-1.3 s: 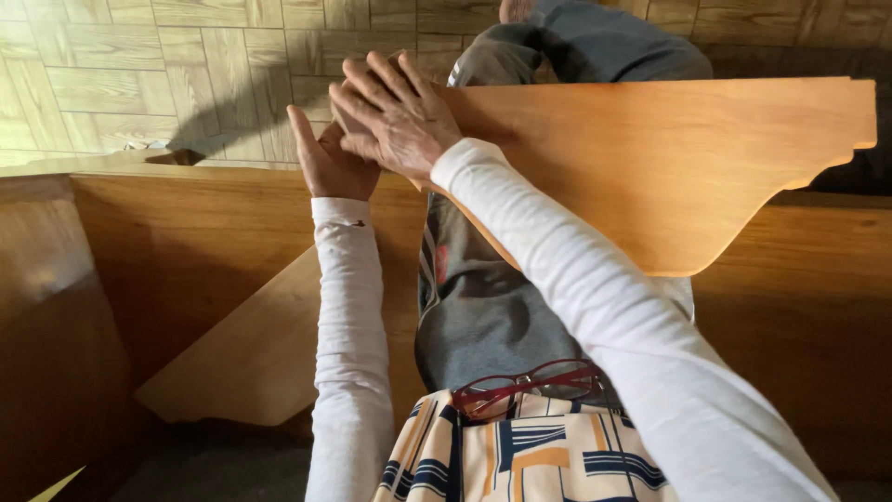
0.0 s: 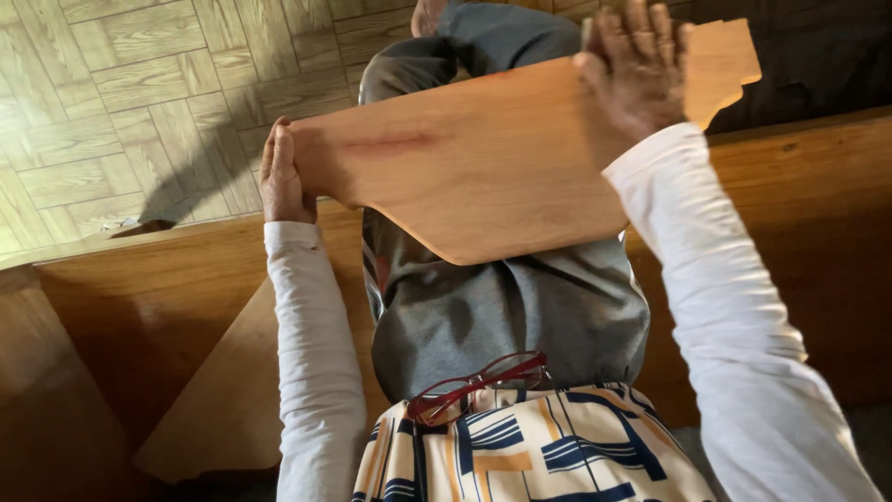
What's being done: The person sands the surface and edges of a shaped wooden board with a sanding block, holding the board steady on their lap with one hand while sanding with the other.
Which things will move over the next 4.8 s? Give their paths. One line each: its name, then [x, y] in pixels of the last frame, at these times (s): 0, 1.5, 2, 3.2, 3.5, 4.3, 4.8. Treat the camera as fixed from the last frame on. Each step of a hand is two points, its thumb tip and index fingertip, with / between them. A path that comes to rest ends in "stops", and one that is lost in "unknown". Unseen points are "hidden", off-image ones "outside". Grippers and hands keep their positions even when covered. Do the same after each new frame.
shaped wooden board: [519, 151] [512, 151] [513, 152] [497, 155] [490, 151] [516, 149] [516, 150]
dark red sanding block: [620, 59] [530, 157] [653, 93] [450, 148] [374, 151] [377, 165] [601, 150]
left hand: [282, 128]/[288, 118] [279, 127]/[291, 118] [280, 129]/[293, 120] [212, 145]/[286, 111] [205, 149]/[283, 112] [271, 136]/[294, 116] [277, 135]/[303, 116]
right hand: [579, 62]/[607, 11] [485, 201]/[490, 139] [619, 137]/[638, 67] [439, 190]/[417, 128] [370, 197]/[338, 143] [358, 204]/[335, 145] [577, 195]/[574, 124]

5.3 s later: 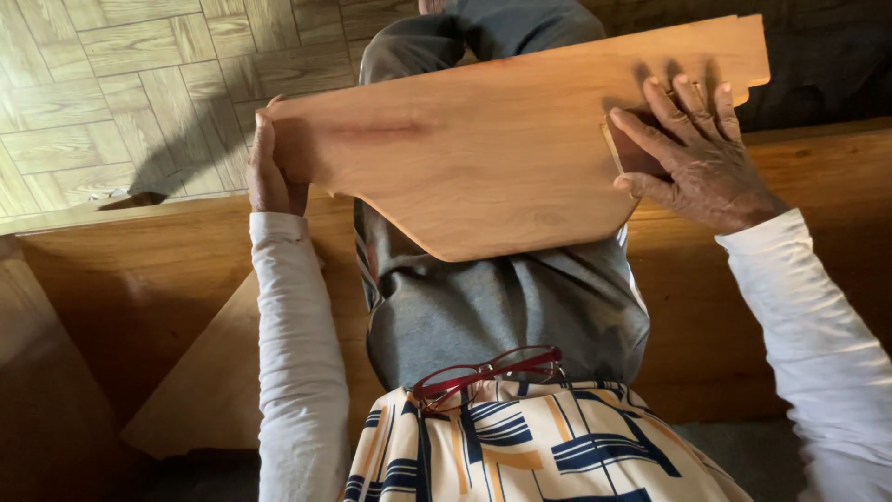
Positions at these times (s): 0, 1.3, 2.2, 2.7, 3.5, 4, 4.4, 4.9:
dark red sanding block: [648, 146] [357, 155] [613, 162] [586, 165] [380, 186] [510, 203] [618, 180] [493, 199]
right hand: [622, 188]/[621, 115] [338, 204]/[313, 127] [613, 213]/[583, 139] [583, 222]/[553, 141] [385, 241]/[339, 176] [507, 263]/[470, 181] [617, 235]/[587, 152] [487, 263]/[447, 180]

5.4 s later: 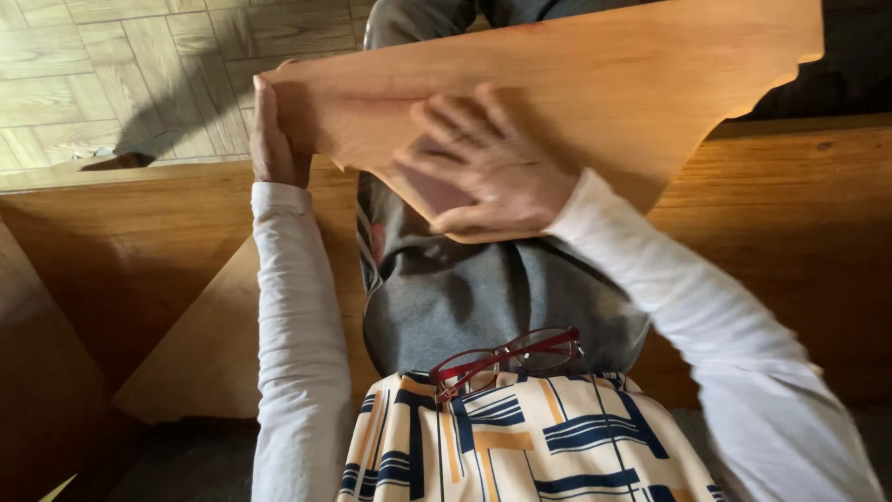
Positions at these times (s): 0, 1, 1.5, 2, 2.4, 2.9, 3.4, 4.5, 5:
dark red sanding block: [440, 174] [633, 81] [447, 99] [299, 101] [291, 90] [611, 36] [778, 29] [307, 64] [350, 36]
left hand: [257, 79]/[294, 59] [250, 76]/[289, 57] [190, 105]/[281, 57] [199, 116]/[284, 63] [217, 113]/[293, 73] [301, 102]/[289, 62] [249, 81]/[280, 64] [199, 123]/[273, 72] [275, 96]/[280, 70]
right hand: [433, 237]/[396, 152] [622, 144]/[618, 29] [453, 156]/[422, 49] [296, 158]/[271, 50] [284, 143]/[273, 45] [579, 92]/outside [732, 82]/outside [296, 123]/[291, 10] [319, 95]/outside

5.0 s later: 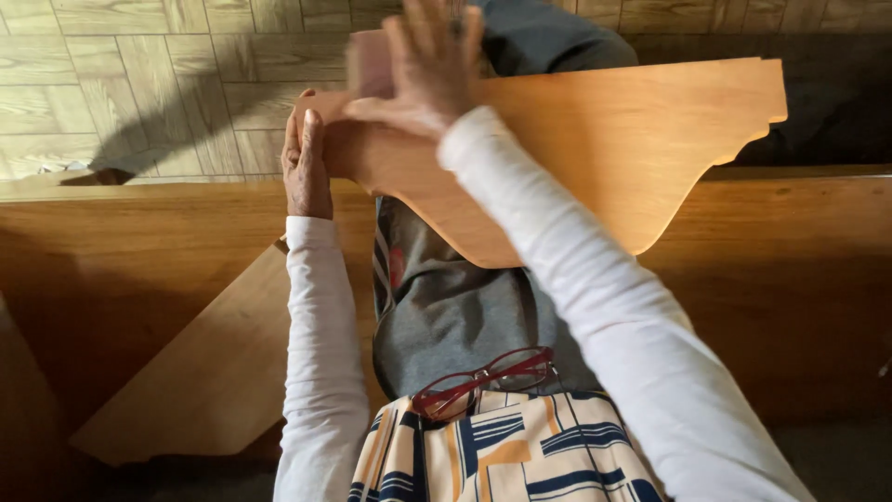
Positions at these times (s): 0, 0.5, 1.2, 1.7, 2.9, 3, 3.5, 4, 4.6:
dark red sanding block: [382, 64] [671, 55] [744, 52] [734, 50] [613, 39] [586, 41] [446, 57] [316, 70] [439, 64]
left hand: [313, 114]/[312, 91] [319, 112]/[312, 87] [312, 114]/[312, 89] [323, 114]/[322, 90] [265, 120]/[314, 91] [263, 123]/[316, 94] [265, 133]/[296, 118] [274, 128]/[311, 107] [323, 119]/[294, 87]
right hand: [347, 116]/[391, 26] [631, 87]/[693, 26] [706, 85]/[764, 19] [709, 84]/[734, 39] [601, 86]/[606, 10] [579, 92]/[576, 9] [441, 116]/[433, 24] [303, 126]/[309, 34] [407, 105]/[451, 27]

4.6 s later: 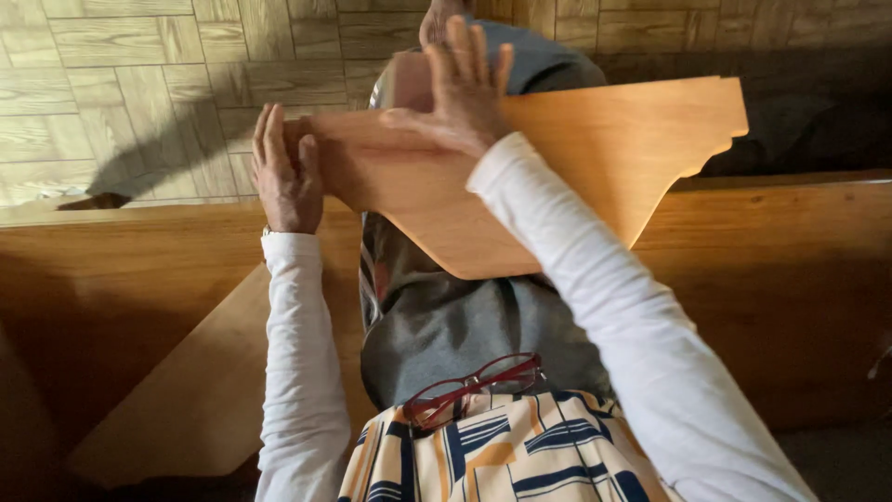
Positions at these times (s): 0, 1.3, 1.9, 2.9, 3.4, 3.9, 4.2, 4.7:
shaped wooden board: [519, 173] [508, 170] [501, 164] [520, 170] [526, 172] [513, 175] [509, 178] [521, 172]
dark red sanding block: [415, 84] [655, 80] [429, 93] [547, 108] [727, 101] [596, 102] [487, 105] [308, 124]
left hand: [305, 137]/[276, 108] [473, 169]/[440, 114] [441, 230]/[410, 175] [452, 234]/[428, 181] [422, 195]/[404, 146] [340, 166]/[322, 128] [314, 149]/[290, 110] [238, 144]/[249, 112]
right hand: [385, 123]/[426, 49] [618, 115]/[674, 45] [410, 143]/[419, 48] [518, 151]/[545, 63] [691, 138]/[733, 40] [572, 147]/[588, 51] [472, 158]/[472, 55] [303, 177]/[284, 72]

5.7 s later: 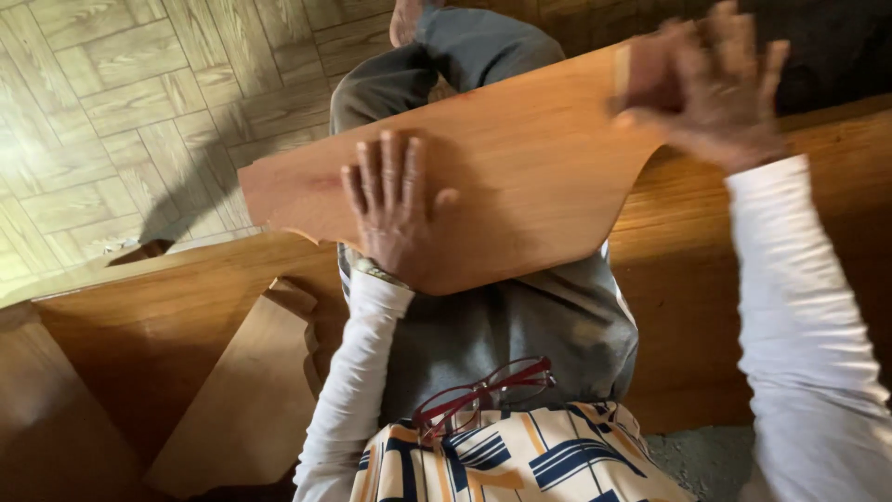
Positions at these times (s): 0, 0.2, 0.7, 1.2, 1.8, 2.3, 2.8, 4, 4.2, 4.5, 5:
shaped wooden board: [477, 179] [483, 173] [466, 183] [452, 184] [460, 180] [479, 180] [463, 183] [480, 178] [472, 182] [468, 184] [443, 184]
dark red sanding block: [652, 75] [707, 51] [552, 80] [373, 124] [641, 46] [628, 66] [421, 136] [651, 51] [641, 57] [596, 74] [399, 121]
left hand: [455, 192]/[414, 141] [506, 220]/[482, 165] [351, 208]/[350, 162] [237, 187]/[270, 150] [307, 175]/[312, 141] [342, 198]/[290, 156] [321, 189]/[260, 150] [321, 182]/[281, 148] [314, 185]/[268, 149] [291, 203]/[260, 158] [308, 213]/[261, 171]
right hand: [626, 127]/[667, 26] [668, 96]/outside [530, 134]/[554, 25] [369, 180]/[357, 79] [614, 92]/outside [600, 110]/[647, 21] [407, 181]/[410, 94] [627, 96]/[654, 21] [618, 93]/[647, 21] [574, 115]/[599, 40] [385, 162]/[375, 99]

